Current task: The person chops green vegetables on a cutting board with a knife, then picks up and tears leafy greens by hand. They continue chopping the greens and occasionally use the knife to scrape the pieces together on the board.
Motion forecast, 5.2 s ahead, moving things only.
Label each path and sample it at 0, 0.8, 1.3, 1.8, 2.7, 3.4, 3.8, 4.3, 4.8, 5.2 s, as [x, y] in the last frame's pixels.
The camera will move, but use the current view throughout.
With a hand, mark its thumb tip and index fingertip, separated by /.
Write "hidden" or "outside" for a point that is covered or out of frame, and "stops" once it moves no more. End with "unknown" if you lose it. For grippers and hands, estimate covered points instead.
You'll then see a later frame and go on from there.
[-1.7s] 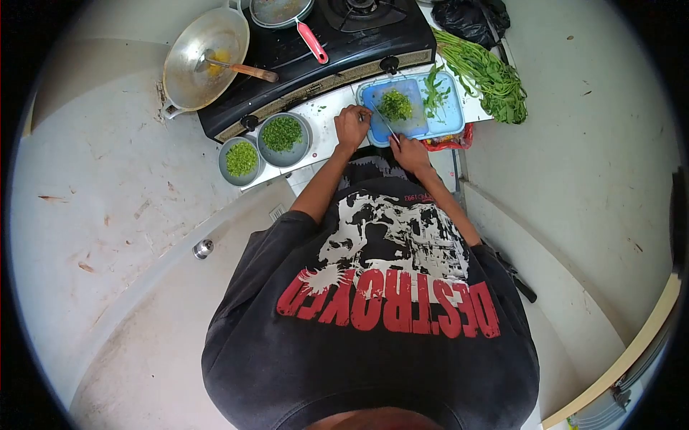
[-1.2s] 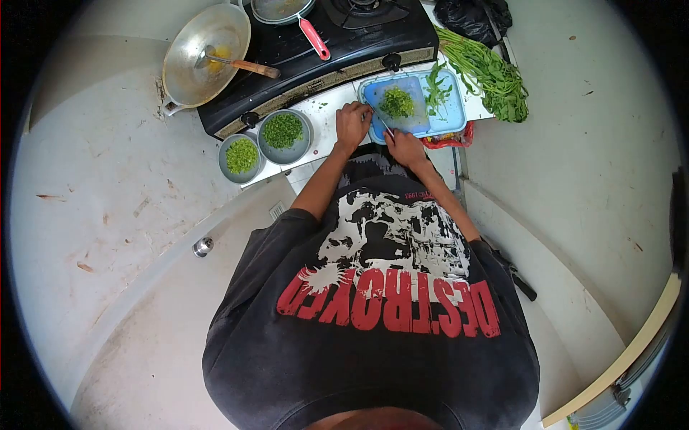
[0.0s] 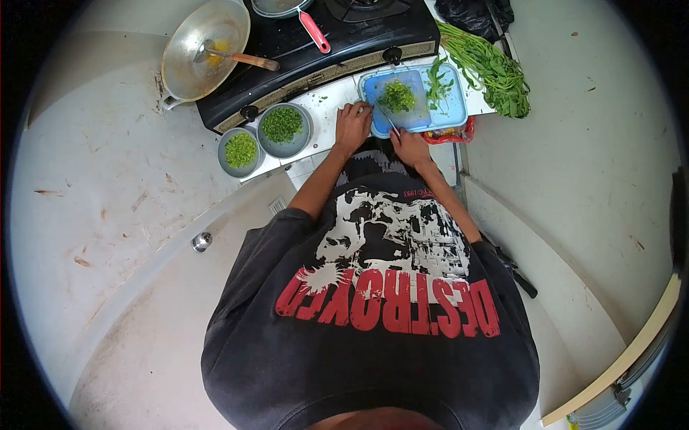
red-handled kitchen knife: [392, 125] [399, 113] [409, 120] [452, 126] [493, 123] [490, 84] [474, 94] [459, 98] [485, 106] [485, 106]
leafy green sprig: [435, 76] [435, 76] [435, 76] [435, 76] [441, 79] [443, 83] [441, 82] [441, 80] [444, 79] [454, 84]
left hand: [369, 117]/[372, 109] [369, 119]/[372, 109] [382, 116]/[397, 98] [406, 101]/[414, 87] [445, 81]/[443, 74] [437, 81]/[435, 75] [435, 79]/[433, 74] [436, 76]/[434, 72] [441, 74]/[437, 69] [445, 76]/[440, 71]
right hand: [391, 133]/[401, 136] [398, 124]/[406, 127] [413, 129]/[421, 131] [445, 134]/[447, 138] [483, 126]/[482, 132] [465, 95]/[466, 93] [461, 102]/[464, 106] [453, 112]/[461, 109] [472, 93]/[473, 88] [477, 92]/[479, 88]

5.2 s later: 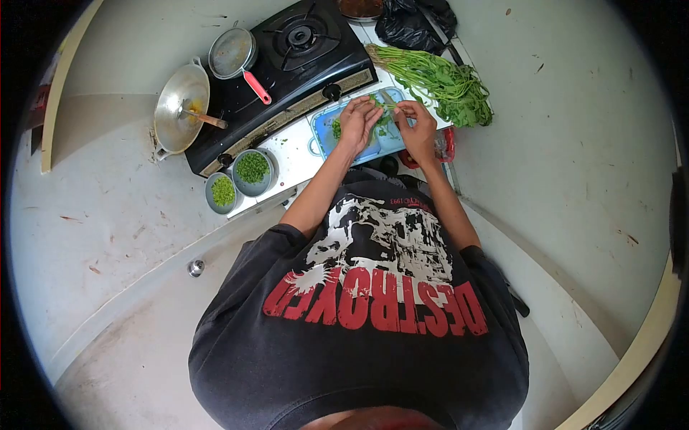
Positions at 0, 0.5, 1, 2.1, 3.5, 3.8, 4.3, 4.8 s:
red-handled kitchen knife: [392, 106] [392, 106] [392, 106] [392, 106] [392, 106] [392, 106] [392, 106] [349, 119]
leafy green sprig: [382, 107] [394, 103] [395, 97] [402, 99] [399, 89] [408, 96] [332, 84] [308, 133]
left hand: [370, 102]/[368, 98] [392, 109]/[392, 102] [391, 97]/[390, 93] [403, 100]/[405, 96] [392, 84]/[397, 75] [405, 95]/[409, 96] [331, 77]/[335, 76] [315, 127]/[314, 126]
right hand: [399, 110]/[400, 105] [401, 105]/[401, 98] [412, 108]/[414, 96] [411, 96]/[411, 89] [418, 95]/[416, 85] [416, 92]/[414, 75] [402, 120]/[409, 113] [400, 129]/[404, 118]

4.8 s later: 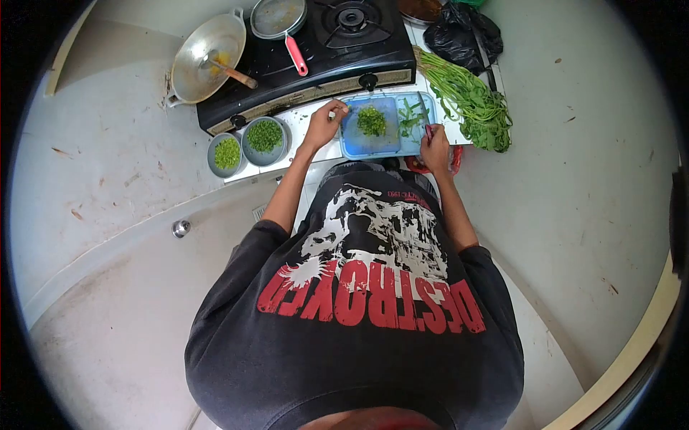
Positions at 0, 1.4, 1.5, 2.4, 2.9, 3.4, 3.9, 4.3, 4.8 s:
red-handled kitchen knife: [426, 121] [344, 140] [344, 140] [342, 138] [345, 143] [341, 139] [340, 138] [346, 147] [345, 140]
leafy green sprig: [337, 116] [347, 124] [348, 124] [346, 130] stops
left hand: [347, 111]/[345, 110] [348, 129]/[350, 126] stops
right hand: [426, 135]/[432, 126] [361, 155]/[367, 155] [360, 155]/[366, 155] [357, 149]/[368, 154] [360, 155]/[371, 159] [357, 149]/[367, 153] [357, 148]/[367, 151] [360, 159]/[370, 163] [356, 152]/[366, 155]

